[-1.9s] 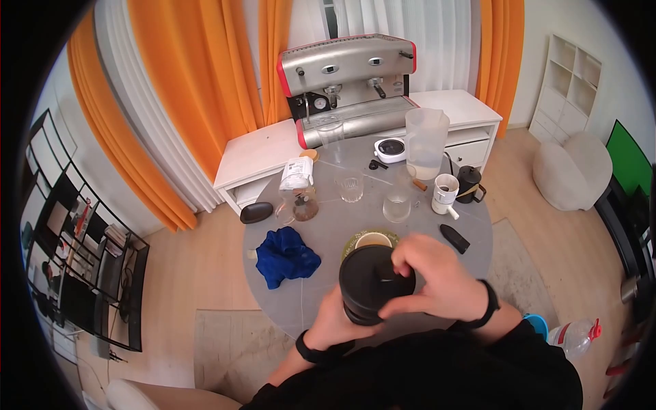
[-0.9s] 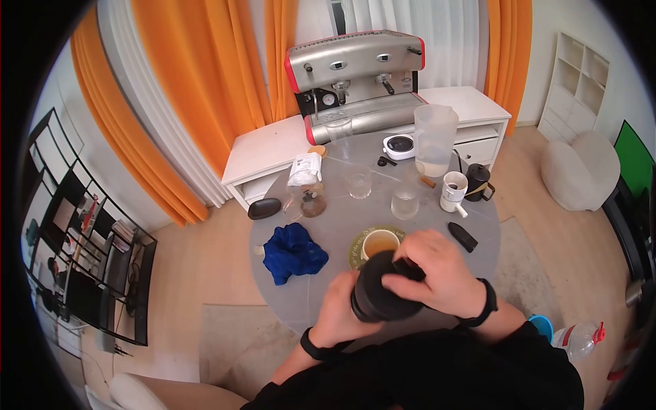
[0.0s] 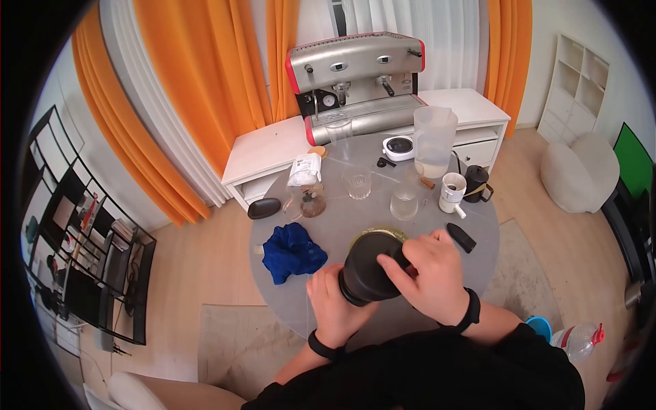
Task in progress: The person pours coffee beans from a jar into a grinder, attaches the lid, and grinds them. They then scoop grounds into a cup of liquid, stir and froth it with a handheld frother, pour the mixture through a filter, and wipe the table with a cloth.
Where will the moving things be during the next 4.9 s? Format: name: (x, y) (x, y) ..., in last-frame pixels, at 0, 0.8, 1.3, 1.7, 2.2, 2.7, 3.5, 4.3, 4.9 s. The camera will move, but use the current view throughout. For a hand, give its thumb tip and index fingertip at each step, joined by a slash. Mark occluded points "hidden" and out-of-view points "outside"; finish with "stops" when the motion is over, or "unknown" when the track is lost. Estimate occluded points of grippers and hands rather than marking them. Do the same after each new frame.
black manual coffee grinder top: (372, 269) (380, 283) (383, 298) (389, 291) (384, 293) (372, 294) (373, 277) (368, 263) (375, 307)
left hand: (369, 290)/(346, 268) (381, 312)/(365, 271) (377, 336)/(382, 281) (381, 327)/(378, 278) (383, 333)/(380, 279) (372, 336)/(377, 281) (377, 310)/(360, 268) (369, 288)/(344, 261) (370, 346)/(380, 293)
right hand: (385, 261)/(415, 266) (379, 289)/(394, 276) (386, 304)/(374, 269) (390, 301)/(383, 280) (389, 308)/(388, 290) (386, 319)/(372, 280) (371, 271)/(389, 257) (373, 250)/(375, 239) (380, 315)/(372, 295)

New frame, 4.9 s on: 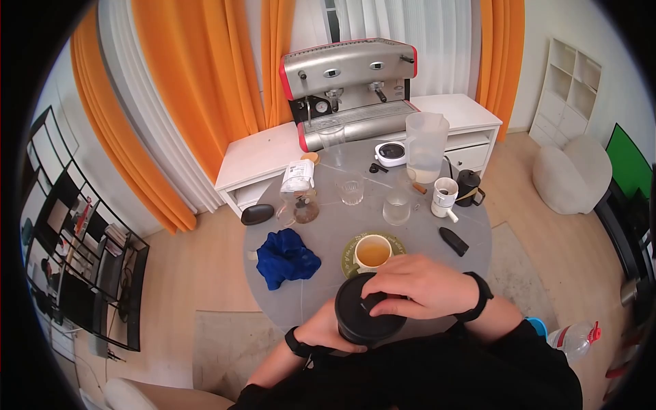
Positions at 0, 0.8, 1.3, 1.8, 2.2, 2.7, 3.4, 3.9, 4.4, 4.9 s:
black manual coffee grinder top: (369, 310) (370, 310) (359, 269) (375, 318) (367, 293) (377, 325) (364, 290) (373, 298) (379, 323) (364, 281)
left hand: (365, 348)/(374, 296) (363, 353)/(372, 298) (359, 293)/(333, 270) (366, 355)/(376, 300) (365, 315)/(346, 284) (372, 355)/(376, 302) (362, 316)/(344, 281) (376, 330)/(362, 292) (370, 357)/(379, 301) (369, 302)/(345, 278)
right hand: (374, 317)/(367, 297) (383, 317)/(387, 294) (369, 261)/(391, 257) (388, 335)/(372, 321) (366, 294)/(383, 282) (398, 337)/(380, 322) (374, 292)/(378, 267) (375, 299)/(389, 288) (394, 334)/(384, 313) (364, 273)/(376, 262)

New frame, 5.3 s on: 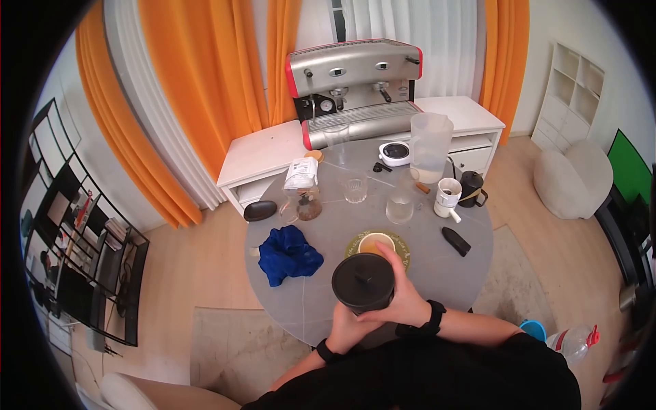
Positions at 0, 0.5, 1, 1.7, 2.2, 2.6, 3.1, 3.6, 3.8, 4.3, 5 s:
black manual coffee grinder top: (363, 283) (386, 278) (403, 330) (372, 286) (349, 299) (332, 290) (358, 299) (363, 333) (358, 310) (335, 213) (349, 211)
small glass grinder jar: hidden hidden hidden (347, 306) (343, 318) (329, 307) (346, 313) (342, 351) (335, 345) (312, 310) (319, 292)
left hand: (389, 319)/(374, 287) (404, 324)/(389, 286) (383, 361)/(387, 317) (376, 317)/(349, 280) (366, 332)/(348, 292) (355, 313)/(324, 284) (365, 324)/(346, 283) (332, 359)/(380, 324) (313, 358)/(374, 338) (336, 325)/(299, 285) (331, 309)/(312, 266)
right hand: (358, 323)/(375, 245) (379, 317)/(397, 241) (420, 352)/(372, 316) (368, 326)/(369, 242) (378, 320)/(310, 302) (341, 330)/(315, 249) (366, 322)/(330, 265) (396, 353)/(320, 339) (400, 337)/(312, 312) (334, 223)/(321, 192) (340, 215)/(345, 179)

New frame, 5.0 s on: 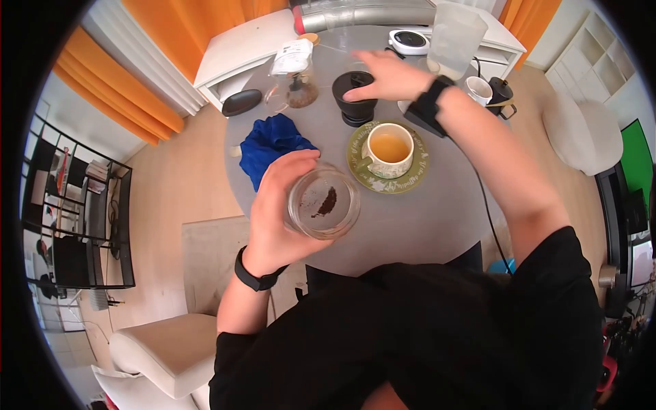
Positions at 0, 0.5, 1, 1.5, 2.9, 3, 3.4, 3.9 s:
small glass grinder jar: (324, 203) (344, 209) (340, 231) (311, 237) (330, 239) (331, 238) (339, 230) (335, 236)
white paper drip filter: (478, 90) (478, 90) (478, 90) (478, 90) (421, 75) stops
left hand: (339, 226)/(315, 165) (356, 241)/(348, 179) (349, 255)/(336, 204) (322, 260)/(306, 209) (341, 262)/(327, 208) (340, 261)/(325, 208) (344, 256)/(338, 199) (341, 261)/(333, 205)
right hand: (348, 98)/(355, 55) (490, 162)/(494, 157) (453, 123)/(453, 120) (407, 35)/(411, 36) (420, 90)/(417, 56) (426, 90)/(424, 48) (491, 105)/(499, 102) (500, 105)/(499, 97)

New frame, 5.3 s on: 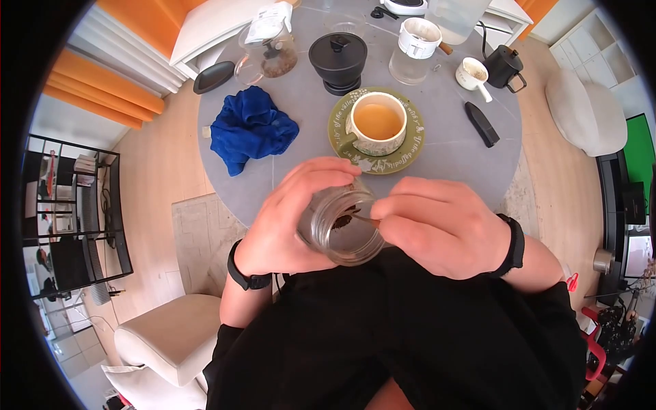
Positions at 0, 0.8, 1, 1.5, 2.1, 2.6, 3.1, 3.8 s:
small glass grinder jar: (342, 222) (345, 209) (331, 200) (304, 197) (301, 197) (300, 196) hidden hidden
long gold spoon: (367, 219) (391, 175) (402, 158) (417, 116) (403, 118) (399, 114) (404, 107) (400, 117)
left hand: (350, 253)/(352, 183) (349, 246)/(348, 171) (346, 239)/(335, 165) (326, 224)/(291, 174) stops
right hand: (390, 240)/(386, 227) (438, 146)/(418, 143) (460, 132)/(441, 129) (449, 149)/(440, 132) (425, 122)/(428, 114) (426, 118)/(424, 110) (432, 143)/(422, 120) (425, 128)/(422, 117)

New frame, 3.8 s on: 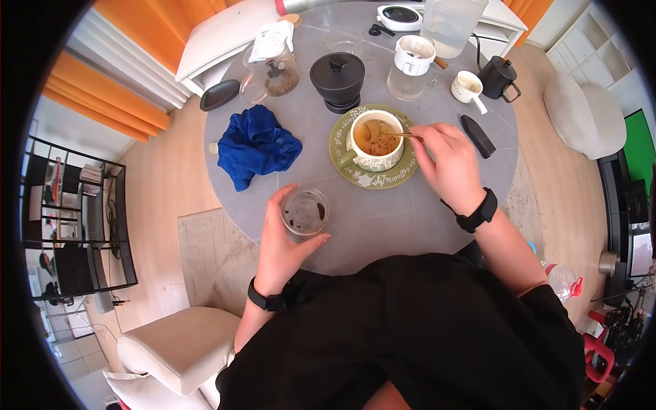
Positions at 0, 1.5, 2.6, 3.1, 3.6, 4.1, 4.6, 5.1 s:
black manual coffee grinder top: (338, 80) (338, 80) (311, 75) (329, 212) (336, 177) (342, 193) (342, 205) (348, 227)
small glass grinder jar: hidden (306, 214) (302, 221) (316, 232) (320, 215) (320, 228) (320, 232) (321, 240)
long gold spoon: (396, 134) (424, 138) (400, 151) stops
right hand: (420, 143)/(416, 133) (431, 167)/(434, 158) (315, 90)/(291, 40) (360, 237)/(267, 183) (341, 227)/(311, 132) (385, 247)/(306, 123) (376, 274)/(299, 125) (380, 286)/(283, 192)

